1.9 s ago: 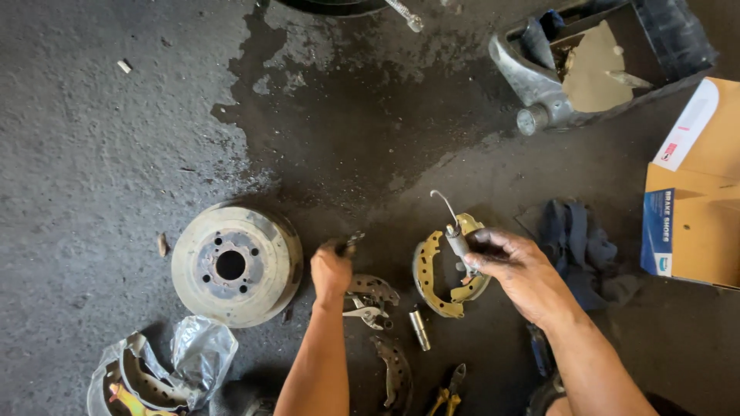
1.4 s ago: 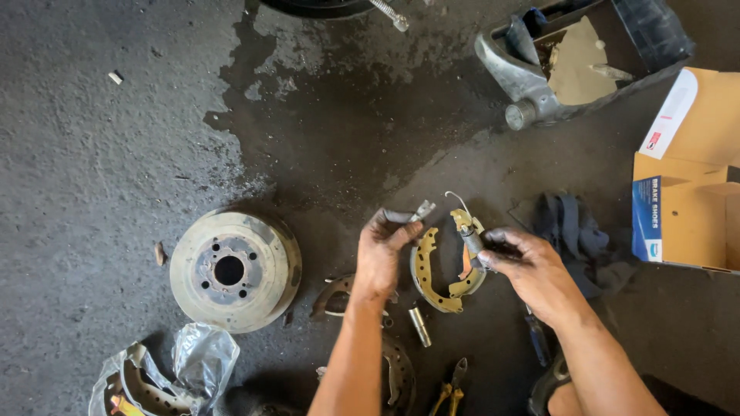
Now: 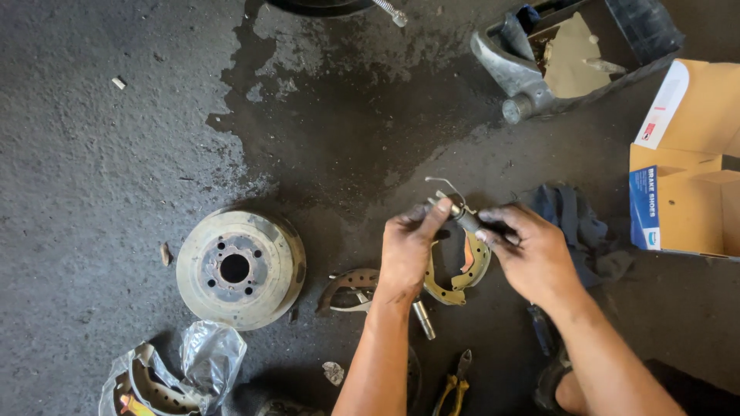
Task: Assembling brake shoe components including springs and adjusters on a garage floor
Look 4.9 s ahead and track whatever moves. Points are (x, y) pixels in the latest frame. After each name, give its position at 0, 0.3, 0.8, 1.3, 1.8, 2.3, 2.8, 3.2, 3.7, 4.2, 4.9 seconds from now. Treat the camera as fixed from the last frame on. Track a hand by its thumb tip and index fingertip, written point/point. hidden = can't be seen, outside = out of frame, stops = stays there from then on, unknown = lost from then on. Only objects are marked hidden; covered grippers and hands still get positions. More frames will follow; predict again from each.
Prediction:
brake adjuster strut with coil spring: (468, 222) (465, 229) (470, 242) (501, 245) (502, 248) (509, 243) (508, 242) (531, 245) (536, 252) (615, 255) (621, 260)
small forked adjuster end piece: (445, 202) (444, 209) (455, 230) hidden hidden hidden hidden hidden hidden hidden hidden
new gold brake shoe: (435, 289) (435, 289) (435, 289) (435, 289) (435, 289) (435, 289) (442, 252) (465, 266) (487, 387) hidden hidden
old dark brake shoe with small spring: (350, 280) (350, 280) (350, 280) (350, 280) (373, 270) (363, 274) (366, 284) stops
left hand: (446, 207)/(450, 214) (449, 213)/(444, 213) (461, 237)/(455, 238) (350, 269)/(330, 252) (336, 289)/(338, 272) (407, 264)/(386, 258) (421, 263)/(409, 257) (420, 253)/(407, 254) (413, 267)/(372, 243) (450, 272)/(444, 231) (445, 286)/(438, 237)
right hand: (487, 237)/(482, 216) (480, 245)/(474, 225) (471, 249)/(470, 223) (507, 257)/(501, 234) (507, 255)/(500, 233) (511, 250)/(516, 227) (512, 251)/(515, 225) (533, 253)/(535, 225) (545, 259)/(522, 228) (641, 269)/(610, 220) (649, 266)/(597, 237)

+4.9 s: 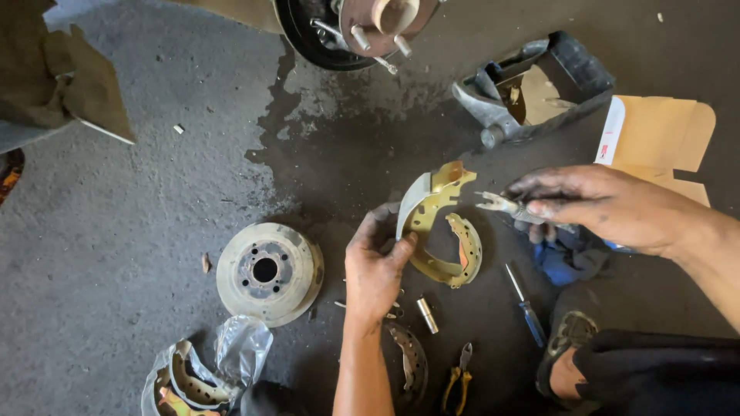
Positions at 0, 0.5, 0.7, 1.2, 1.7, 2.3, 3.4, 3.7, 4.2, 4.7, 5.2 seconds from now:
brake adjuster strut with coil spring: (526, 214) (520, 204) (519, 203) (513, 202) (510, 196) (478, 232) (504, 212) (491, 213) (506, 203) (481, 196) (478, 207)
new gold brake shoe: (419, 216) (413, 211) (413, 212) (409, 210) (411, 223) (432, 251) (419, 229) (431, 231) (432, 227) (414, 213) (413, 236)
left hand: (414, 241)/(405, 208) (409, 238)/(403, 206) (411, 238)/(402, 203) (404, 234)/(400, 203) (407, 231)/(404, 200) (419, 229)/(423, 210) (417, 223)/(422, 200) (423, 221)/(432, 201) (424, 218)/(426, 192) (421, 220)/(396, 186) (425, 227)/(412, 191)
right hand: (540, 212)/(511, 203) (532, 203)/(508, 185) (532, 202)/(506, 189) (525, 206)/(500, 193) (527, 206)/(500, 194) (482, 250)/(466, 246) (516, 228)/(494, 213) (506, 229)/(481, 218) (521, 218)/(499, 195) (491, 216)/(475, 189) (485, 222)/(463, 202)

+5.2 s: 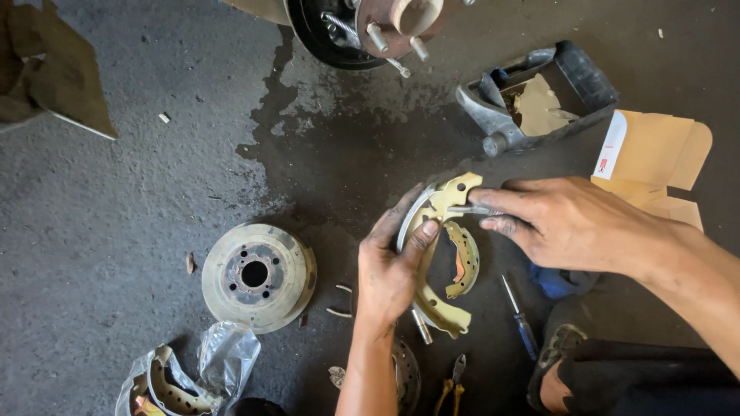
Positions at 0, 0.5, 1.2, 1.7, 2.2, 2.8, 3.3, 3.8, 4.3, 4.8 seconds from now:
brake adjuster strut with coil spring: (490, 209) (493, 204) (440, 233) (423, 255) (422, 242) (434, 272) (429, 276) (433, 269) stops
new gold brake shoe: (421, 237) (417, 228) (399, 261) (392, 270) (389, 261) (395, 244) stops
left hand: (437, 228)/(423, 190) (434, 230)/(421, 187) (405, 250)/(396, 237) (390, 272)/(387, 269) (390, 259)/(389, 254) (387, 271)/(382, 260) (391, 270)/(384, 250) (329, 288)/(327, 281) (343, 326)/(339, 326) (355, 322)/(348, 318)
right hand: (497, 224)/(474, 204) (494, 223)/(485, 192) (446, 257)/(443, 236) (427, 266)/(424, 254) (432, 259)/(422, 243) (437, 285)/(434, 272) (433, 290)/(429, 274) (445, 281)/(440, 270) (438, 247)/(441, 241) (462, 219)/(457, 217)

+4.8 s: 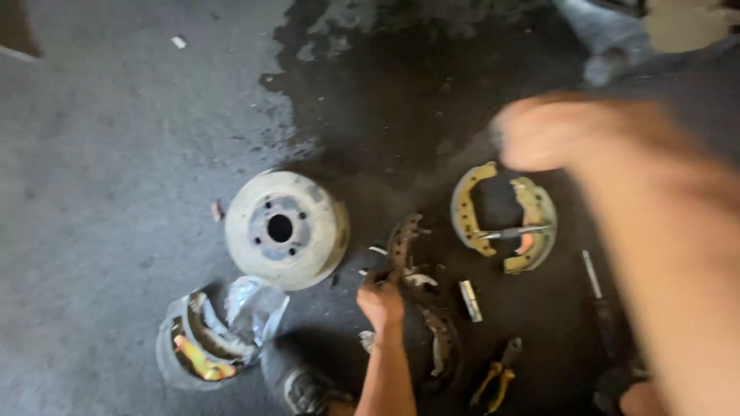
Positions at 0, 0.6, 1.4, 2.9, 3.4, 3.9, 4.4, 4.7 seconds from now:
old dark brake shoe with small spring: (400, 248) (384, 240) (413, 249) (433, 234) (416, 251) (408, 256) (417, 246) (426, 246)
left hand: (395, 274)/(387, 268) (378, 264)/(376, 259) (415, 268)/(414, 251) (442, 203)/(449, 202) (433, 212)/(444, 204) (416, 200)/(424, 203) (423, 206)/(429, 212) (440, 211)/(441, 210)
right hand: (551, 173)/(543, 169) (518, 293)/(507, 283) (447, 233)/(446, 233) (490, 218)/(487, 215) (487, 213)/(485, 214) (461, 213)/(465, 226) (482, 200)/(479, 200) (481, 213)/(497, 205)

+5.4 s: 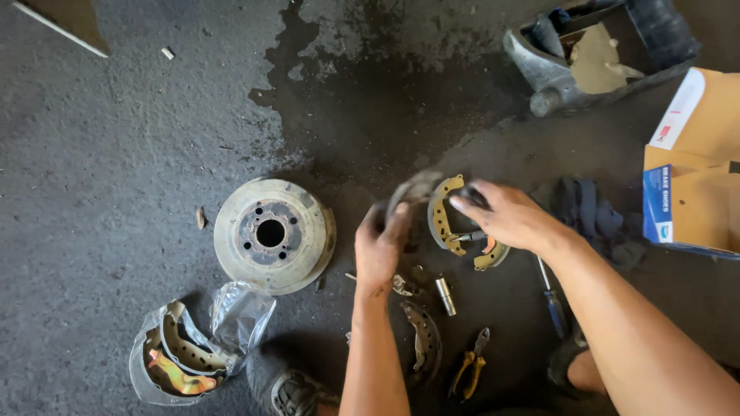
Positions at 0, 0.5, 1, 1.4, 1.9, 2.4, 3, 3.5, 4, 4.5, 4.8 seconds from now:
brake adjuster strut with coil spring: (475, 236) (475, 236) (475, 236) (475, 226) (463, 238) (497, 242) (510, 237) (516, 237) (526, 234) stops
new gold brake shoe: (437, 215) (437, 215) (429, 208) (436, 203) (423, 216) (452, 208) (470, 215) (468, 208) (478, 199) (481, 196) (476, 202)
new gold brake shoe with copper-coloured lever: (495, 248) (495, 248) (484, 236) (487, 227) (504, 207) stops
old dark brake shoe with small spring: (402, 206) (365, 262) stops
left hand: (407, 210)/(405, 213) (363, 266)/(344, 268) (421, 238)/(401, 240) (422, 246)/(411, 242) (405, 254)/(398, 253) (426, 233)/(416, 237) (443, 212)/(428, 223) (438, 204)/(424, 213) (445, 198)/(434, 202) (446, 196)/(434, 200) (442, 200)/(430, 204)
right hand: (457, 205)/(466, 203) (518, 237)/(512, 233) (482, 266)/(494, 259) (491, 254)/(493, 246) (507, 246)/(509, 238) (527, 250)/(513, 226) (563, 232)/(548, 206) (586, 246)/(551, 209) (585, 244)/(553, 209) (583, 245)/(553, 202) (556, 236)/(546, 211)

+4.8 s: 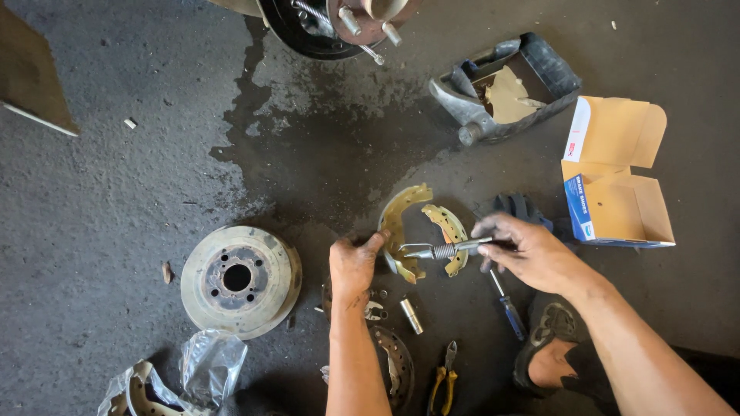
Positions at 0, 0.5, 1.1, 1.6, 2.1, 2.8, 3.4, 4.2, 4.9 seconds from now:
brake adjuster strut with coil spring: (444, 251) (437, 253) (431, 259) (418, 251) (404, 257) (407, 254) (407, 254) (407, 254) hidden
new gold brake shoe: (392, 228) (386, 237) (384, 235) (368, 226) (360, 241) (355, 231) (355, 231) hidden hidden
old dark brake shoe with small spring: (327, 300) (327, 300) (327, 300) (327, 300) (327, 300) (324, 319) (315, 268) (330, 280) (328, 275)
left hand: (389, 236)/(381, 240) (385, 248)/(371, 260) (374, 251)/(364, 260) (367, 245)/(363, 255) (370, 283)/(363, 284) (324, 325)/(315, 327) (341, 278)/(342, 284) (364, 243)/(375, 230) (378, 255)/(386, 261)
right hand: (489, 252)/(477, 232) (473, 249)/(469, 245) (468, 247)/(458, 249) (459, 239)/(471, 241) (408, 315)/(402, 300) (382, 340)/(382, 333) (359, 260)/(363, 251) (396, 235)/(388, 218) (391, 242)/(383, 223)

